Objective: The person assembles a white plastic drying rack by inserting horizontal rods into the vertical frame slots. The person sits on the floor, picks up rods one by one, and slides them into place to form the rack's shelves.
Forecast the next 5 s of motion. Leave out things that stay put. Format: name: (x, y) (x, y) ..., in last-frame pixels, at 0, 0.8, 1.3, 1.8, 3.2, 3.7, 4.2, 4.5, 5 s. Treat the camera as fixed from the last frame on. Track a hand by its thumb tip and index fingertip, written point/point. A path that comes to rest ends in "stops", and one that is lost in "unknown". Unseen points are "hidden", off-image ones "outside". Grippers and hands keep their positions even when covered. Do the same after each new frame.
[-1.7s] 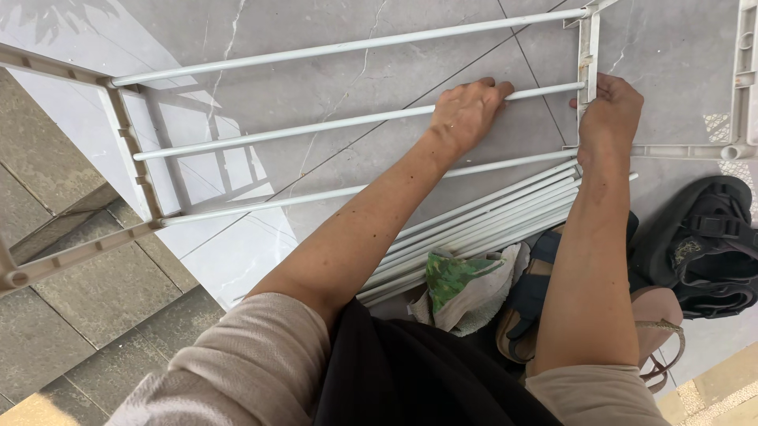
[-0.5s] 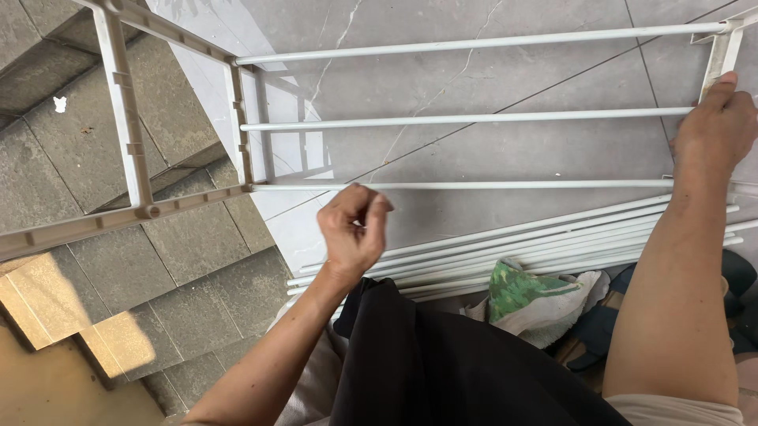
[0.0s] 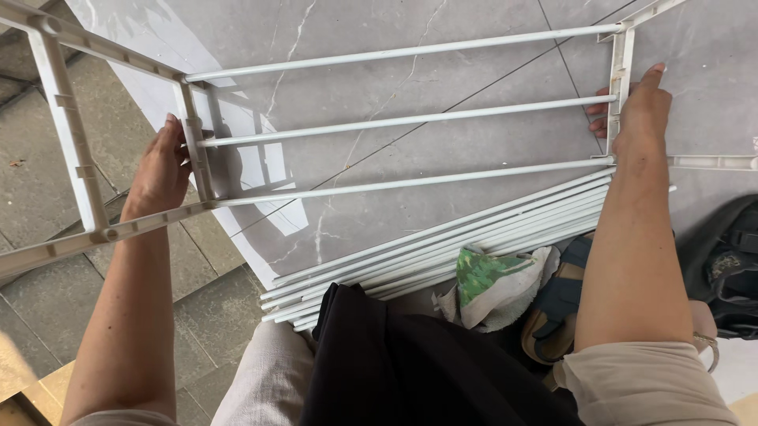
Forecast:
white plastic rack frame with rods: (409, 121) (405, 120) (398, 119) (397, 120) (402, 119) (395, 119) stops
left hand: (175, 121)/(199, 125) (224, 136)/(205, 126) (227, 133)/(200, 125) (227, 140)/(197, 132) (226, 135)/(211, 135) (219, 131)/(196, 131) stops
right hand: (661, 67)/(602, 95) (639, 63)/(601, 92) (635, 64)/(596, 94) (645, 56)/(592, 95) (643, 73)/(605, 102) (672, 60)/(612, 96) (651, 63)/(607, 97) (642, 63)/(603, 97) (591, 79)/(608, 102)

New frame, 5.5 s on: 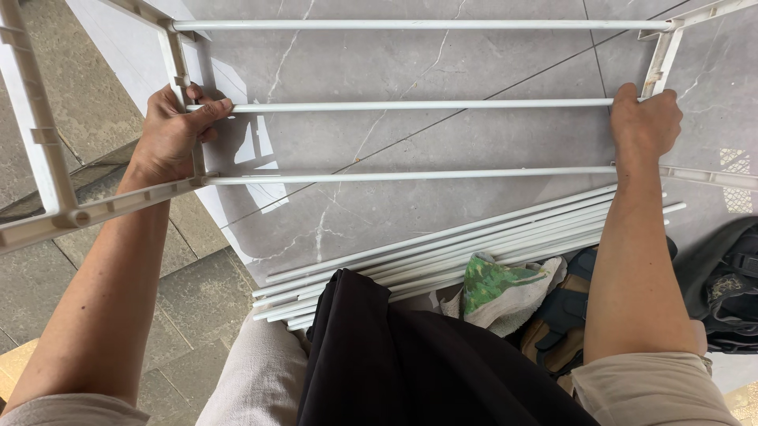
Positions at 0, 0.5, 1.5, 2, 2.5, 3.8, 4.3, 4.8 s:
white plastic rack frame with rods: (417, 105) (418, 107) (448, 102) (458, 122) (458, 115) (458, 102) (444, 99) (441, 96)
left hand: (225, 103)/(197, 99) (235, 112)/(184, 57) (198, 14)/(207, 19) (185, 3)/(203, 47) (169, 66)/(203, 90) (182, 75)/(217, 109) (249, 99)/(240, 88) (250, 100)/(245, 94)
right hand: (630, 92)/(646, 105) (623, 111)/(670, 68) (658, 32)/(665, 9) unknown

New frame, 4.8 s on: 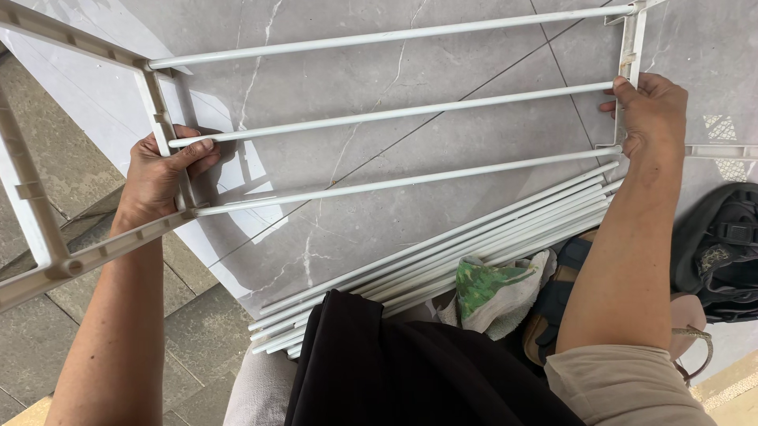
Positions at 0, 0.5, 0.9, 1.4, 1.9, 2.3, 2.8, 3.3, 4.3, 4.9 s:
white plastic rack frame with rods: (398, 114) (396, 115) (397, 114) (398, 115) (396, 111) (393, 111) (422, 117) (398, 114) (391, 98) (395, 93)
left hand: (205, 142)/(200, 137) (205, 143)/(200, 142) (199, 135)/(198, 137) (195, 132)/(190, 140) (181, 129)/(184, 129) (196, 136)/(191, 131) (206, 143)/(195, 145) (126, 158)/(116, 135) (219, 201)/(170, 174) (221, 196)/(193, 187)
right hand: (617, 79)/(620, 79) (614, 80)/(619, 79) (617, 81)/(621, 75) (625, 81)/(625, 76) (640, 94)/(620, 88) (615, 83)/(611, 84) (627, 82)/(631, 84) (604, 126)/(627, 81) (616, 196)/(641, 166) (595, 158)/(619, 134)

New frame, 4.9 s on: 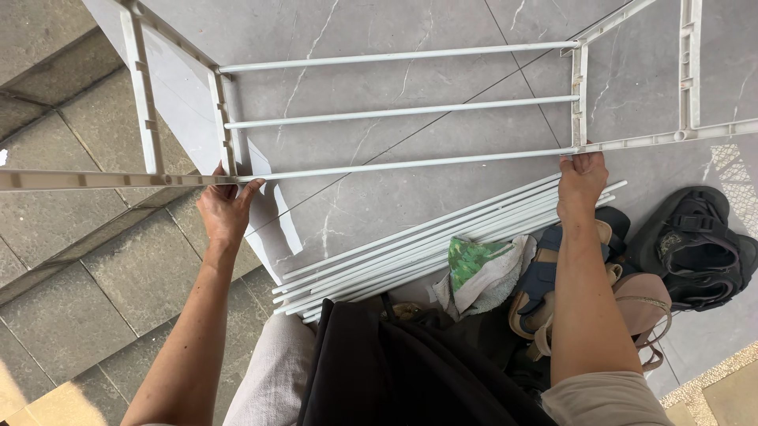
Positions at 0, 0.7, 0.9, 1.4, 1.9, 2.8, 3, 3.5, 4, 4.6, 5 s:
white plastic rack frame with rods: (403, 111) (398, 107) (406, 111) (402, 116) (401, 111) (397, 112) (397, 118) (399, 113) (392, 137) stops
left hand: (263, 183)/(239, 176) (248, 213)/(198, 174) (264, 232)/(251, 216) (238, 117)/(194, 117) (225, 103)/(219, 114) (215, 89)/(199, 57) (214, 91)/(196, 53) (227, 82)/(206, 56) (314, 169)/(295, 128) (346, 253)/(341, 240) (340, 240)/(337, 229)
right hand: (562, 160)/(578, 141) (587, 168)/(595, 145) (555, 176)/(552, 164) (573, 124)/(583, 102) (567, 126)/(561, 106) (570, 83)/(570, 49) (569, 89)/(568, 55) (557, 91)/(580, 43) (495, 141)/(507, 105) (430, 236)/(429, 212) (425, 246)/(422, 222)

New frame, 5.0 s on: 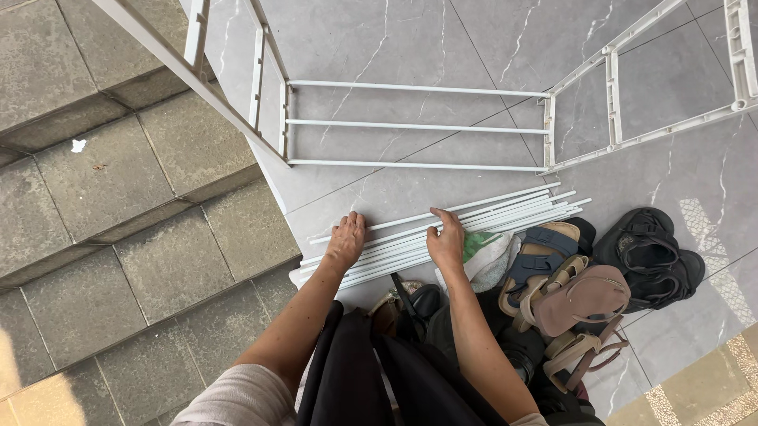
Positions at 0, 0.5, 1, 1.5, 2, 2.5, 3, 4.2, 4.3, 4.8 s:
white rod: (435, 214) (439, 225) (428, 197) (433, 165) (414, 149) (417, 155) (416, 153) (425, 158) stops
left hand: (362, 230)/(360, 222) (370, 220)/(361, 212) (365, 232)/(297, 205) (375, 226)/(304, 202) stops
right hand: (434, 229)/(432, 211) (419, 230)/(417, 214) (421, 201)/(424, 198) (395, 166)/(404, 163) (393, 154)/(402, 153) (394, 160)/(403, 159) (391, 159)/(399, 158) (397, 164)/(407, 163) stops

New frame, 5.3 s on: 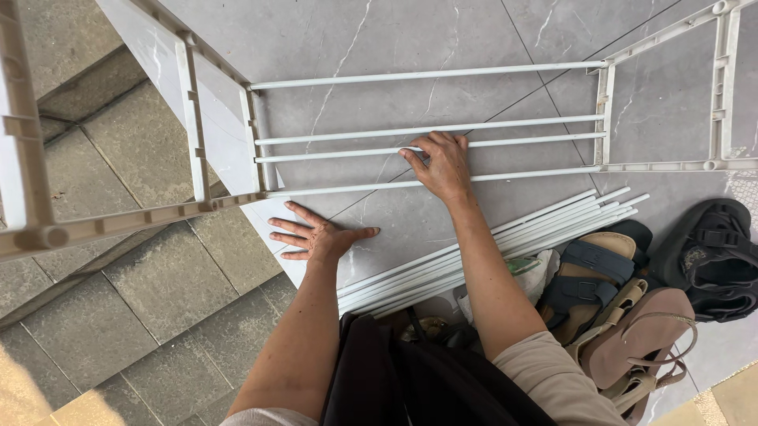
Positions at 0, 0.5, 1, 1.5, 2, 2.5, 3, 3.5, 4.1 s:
white plastic rack frame with rods: (429, 130) (429, 130) (429, 130) (429, 130) (429, 130) (429, 130) (420, 149) (424, 148) (429, 182)
white rod: (430, 148) (430, 146) (436, 148) (437, 145) (427, 142) (414, 189) (411, 173) (403, 157) (431, 140)
left hand: (377, 229)/(286, 206) (375, 227)/(285, 205) (377, 228)/(288, 206) (378, 226)/(288, 206) (377, 226)/(287, 202) (368, 217)/(285, 197) (244, 173)/(228, 156) (266, 186)/(244, 166) (260, 205)/(213, 167)
right hand: (400, 154)/(410, 150) (400, 153)/(411, 150) (393, 152)/(417, 128) (378, 151)/(388, 137) (391, 151)/(387, 141) (391, 202)/(384, 189) (387, 179)/(377, 169) (383, 162)/(377, 155) (439, 160)/(439, 141)

